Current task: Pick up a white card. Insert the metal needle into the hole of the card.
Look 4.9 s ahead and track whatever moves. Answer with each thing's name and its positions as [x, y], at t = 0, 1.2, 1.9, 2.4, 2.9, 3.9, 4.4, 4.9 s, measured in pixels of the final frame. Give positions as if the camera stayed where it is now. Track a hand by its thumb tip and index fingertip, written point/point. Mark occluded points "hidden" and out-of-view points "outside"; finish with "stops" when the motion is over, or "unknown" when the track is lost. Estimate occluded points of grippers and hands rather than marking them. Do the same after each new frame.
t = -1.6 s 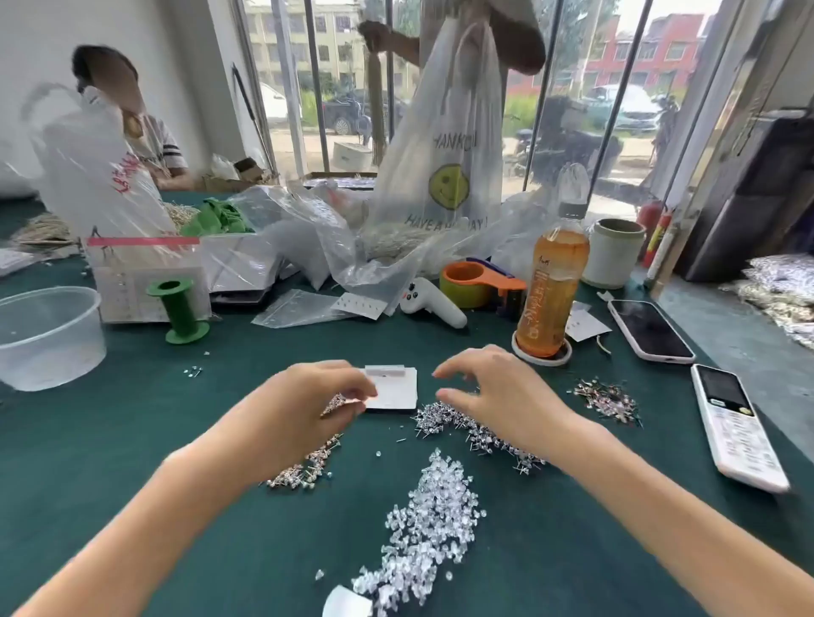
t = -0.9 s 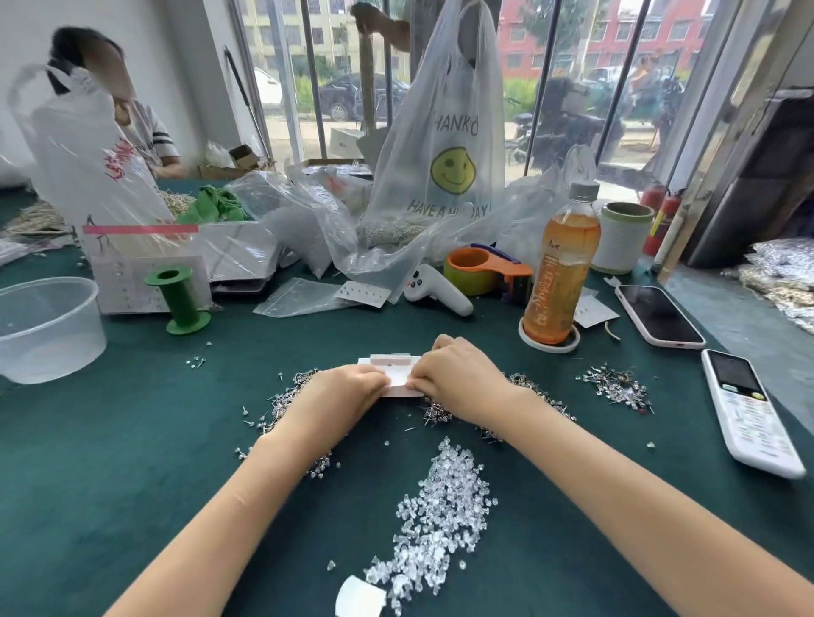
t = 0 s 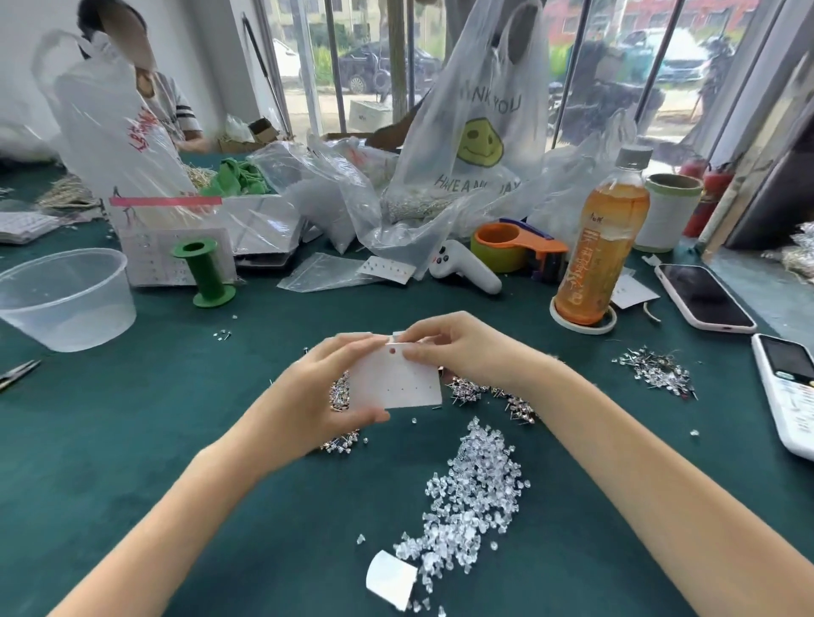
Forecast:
white perforated earring card: [394, 378] [327, 337] [354, 366] [357, 394] [359, 396] [344, 375] [356, 387] [364, 405]
metal stud needle: hidden hidden [370, 393] [348, 382] [343, 392] [318, 380] [329, 392] [343, 404]
metal stud needle: hidden hidden hidden hidden hidden hidden [365, 374] [360, 394]
left hand: [390, 418]/[391, 335] [333, 369]/[302, 305] [361, 398]/[342, 328] [385, 422]/[345, 308] [376, 423]/[347, 314] [357, 405]/[315, 304] [367, 419]/[336, 314] [380, 432]/[356, 321]
right hand: [396, 347]/[388, 352] [361, 388]/[357, 390] [379, 392]/[366, 391] [358, 386]/[348, 386] [363, 394]/[352, 395] [352, 428]/[350, 432] [370, 381]/[365, 382] [363, 391]/[356, 399]

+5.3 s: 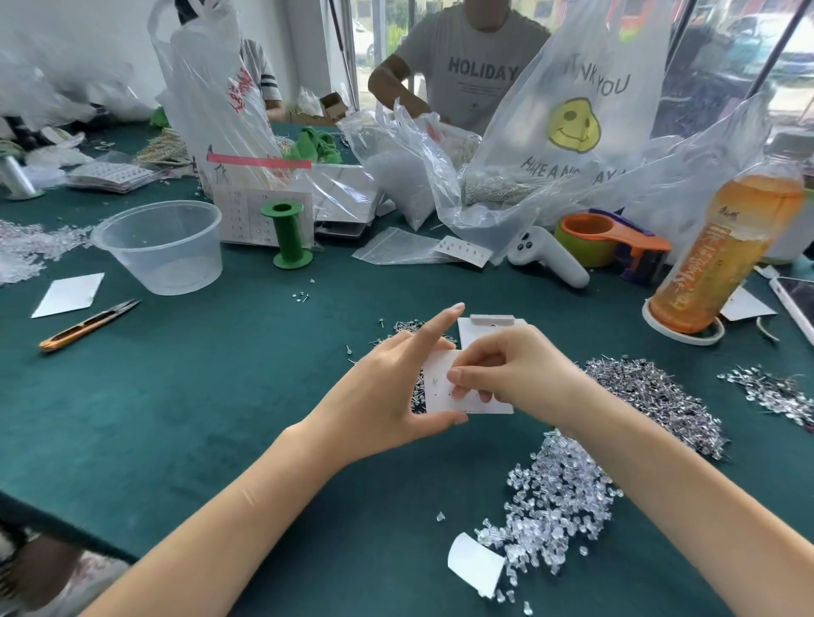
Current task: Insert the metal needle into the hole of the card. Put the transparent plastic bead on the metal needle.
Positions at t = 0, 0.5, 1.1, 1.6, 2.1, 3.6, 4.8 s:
white perforated earring card: [462, 385] [466, 388] [465, 390] [500, 397] [546, 397] [515, 482] [531, 465]
left hand: [466, 415]/[459, 299] [470, 418]/[464, 299] [472, 421]/[464, 299] [496, 431]/[474, 295] [543, 431]/[560, 295] [454, 481]/[460, 480] [511, 442]/[519, 441]
right hand: [449, 373]/[450, 382] [449, 365]/[451, 376] [444, 369]/[448, 375] [455, 386]/[459, 362] [499, 377]/[552, 381] [507, 461]/[549, 456] [519, 447]/[562, 448]

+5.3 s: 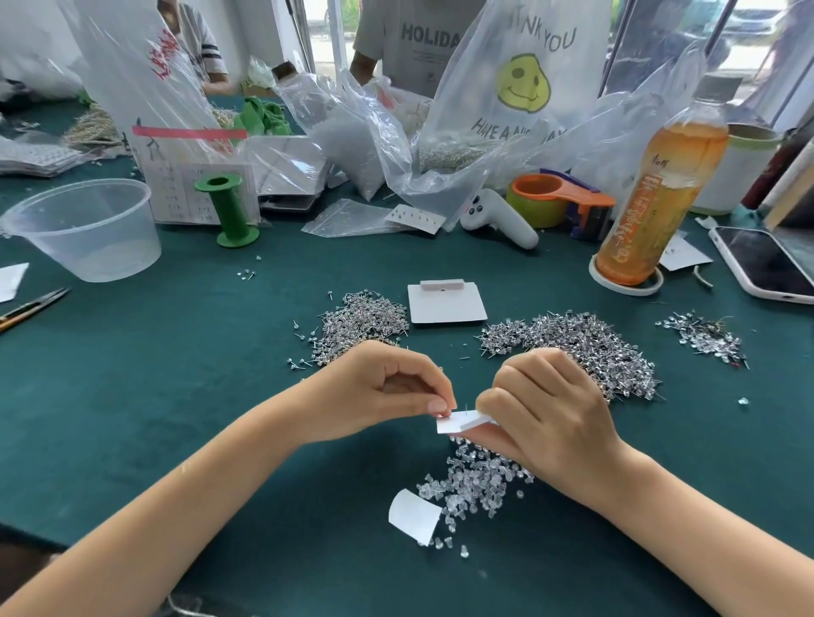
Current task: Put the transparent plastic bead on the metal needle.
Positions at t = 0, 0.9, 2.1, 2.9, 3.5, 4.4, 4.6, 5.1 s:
white perforated earring card: [466, 421] [460, 419] [459, 423] [477, 396] [527, 360] [494, 413] [488, 416] [485, 422]
transparent plastic bead: hidden hidden hidden hidden hidden [502, 362] [495, 390] [488, 402]
left hand: [444, 406]/[455, 405] [448, 402]/[457, 386] [451, 414]/[461, 400] [433, 373]/[430, 372] [431, 479]/[439, 475] [502, 369]/[505, 363] [492, 394]/[501, 379] [484, 410]/[495, 393]
right hand: [455, 403]/[497, 403] [459, 398]/[496, 403] [457, 397]/[496, 406] [466, 371]/[508, 378] [505, 340]/[547, 358] [500, 393]/[533, 395] [486, 391]/[528, 397] [480, 399]/[521, 402]

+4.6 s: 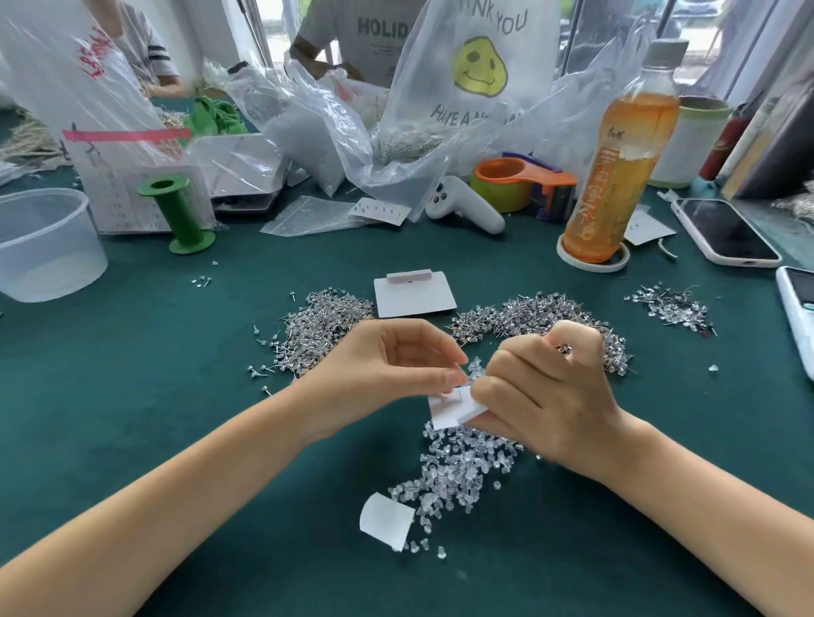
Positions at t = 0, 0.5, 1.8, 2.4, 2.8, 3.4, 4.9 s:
white perforated earring card: [457, 407] [455, 413] [454, 420] [454, 417] [453, 420] [457, 410] [359, 285]
left hand: [461, 384]/[467, 367] [454, 401]/[464, 382] [458, 410]/[466, 386] [455, 403]/[463, 386] [456, 407]/[464, 391] [463, 392]/[470, 372] [360, 326]/[343, 246]
right hand: [453, 380]/[496, 384] [448, 390]/[491, 388] [454, 383]/[493, 392] [454, 385]/[493, 391] [458, 379]/[494, 391] [464, 371]/[499, 387] [404, 275]/[408, 292]

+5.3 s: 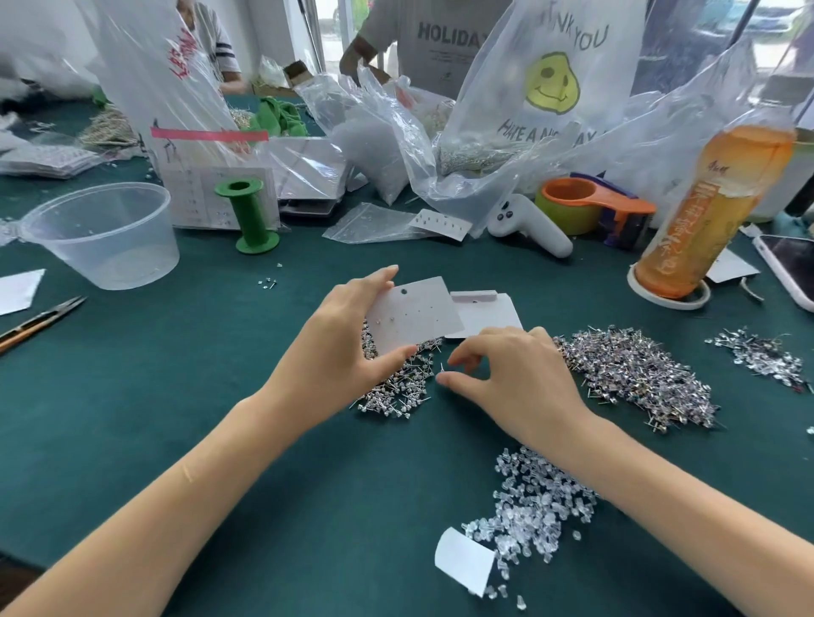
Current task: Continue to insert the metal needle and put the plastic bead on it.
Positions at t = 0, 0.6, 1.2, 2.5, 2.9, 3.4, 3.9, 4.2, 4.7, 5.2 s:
white perforated earring card: [412, 314] [443, 345] [451, 367] [412, 319] [444, 351] [446, 356] [459, 352] [464, 360] [488, 348] [647, 396]
metal stud needle: hidden [407, 351] [422, 370] [382, 326] [408, 355] [412, 358] [416, 354] [420, 363] [444, 351] [516, 380]
metal stud needle: hidden [420, 348] [437, 367] [395, 322] [423, 353] [427, 356] [432, 352] [438, 362] [461, 351] [535, 381]
metal stud needle: [441, 369] [470, 335] [455, 358] [407, 319] [436, 350] [441, 354] [447, 350] [455, 360] hidden hidden
metal stud needle: hidden hidden hidden hidden [466, 329] [456, 347] [464, 347] hidden hidden hidden
left hand: [413, 350]/[395, 263] [439, 384]/[432, 285] [457, 406]/[447, 300] [422, 353]/[395, 268] [446, 389]/[430, 290] [448, 393]/[435, 292] [456, 393]/[436, 282] [458, 404]/[443, 284] [464, 380]/[448, 280] [524, 402]/[533, 400]
right hand: [430, 366]/[445, 359] [472, 337]/[469, 344] [459, 362]/[456, 360] [425, 372]/[424, 371] [472, 335]/[467, 330] [462, 352]/[460, 350] [477, 329]/[474, 332] [454, 359]/[445, 372] [477, 355]/[467, 340] [642, 406]/[631, 375]

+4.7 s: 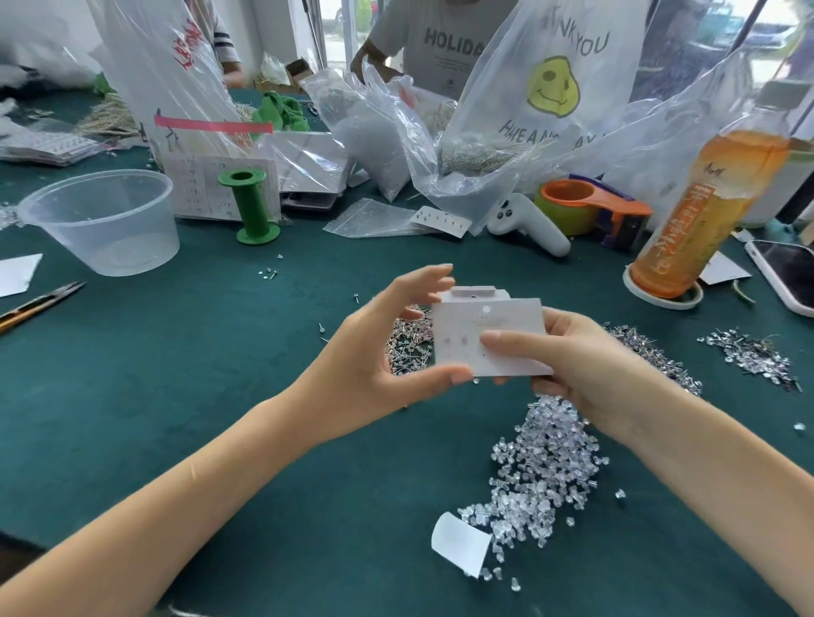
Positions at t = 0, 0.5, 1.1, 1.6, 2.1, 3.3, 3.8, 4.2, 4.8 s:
white perforated earring card: [491, 337] [645, 386] [662, 411] [655, 423] [649, 425] [590, 482] [593, 488] [594, 496] [600, 499]
metal stud needle: [448, 340] [518, 369] [606, 406] [602, 419] [598, 424] hidden hidden hidden hidden
metal stud needle: [464, 340] [536, 370] [627, 409] [622, 421] [617, 425] hidden hidden hidden hidden
transparent plastic bead: hidden hidden hidden hidden hidden [584, 445] [591, 456] stops
left hand: [468, 367]/[453, 269] [524, 394]/[532, 392] [530, 401]/[544, 404] [536, 410]/[542, 410] [530, 413]/[542, 410] [585, 446]/[602, 422] [579, 449]/[614, 430] [578, 449]/[624, 443] [584, 458]/[600, 434]
right hand: [481, 343]/[470, 330] [640, 396]/[630, 366] [656, 421]/[653, 392] [649, 428]/[638, 409] [652, 435]/[634, 415] [619, 447]/[599, 459] [629, 449]/[599, 461] [622, 451]/[597, 460] [638, 444]/[590, 459]

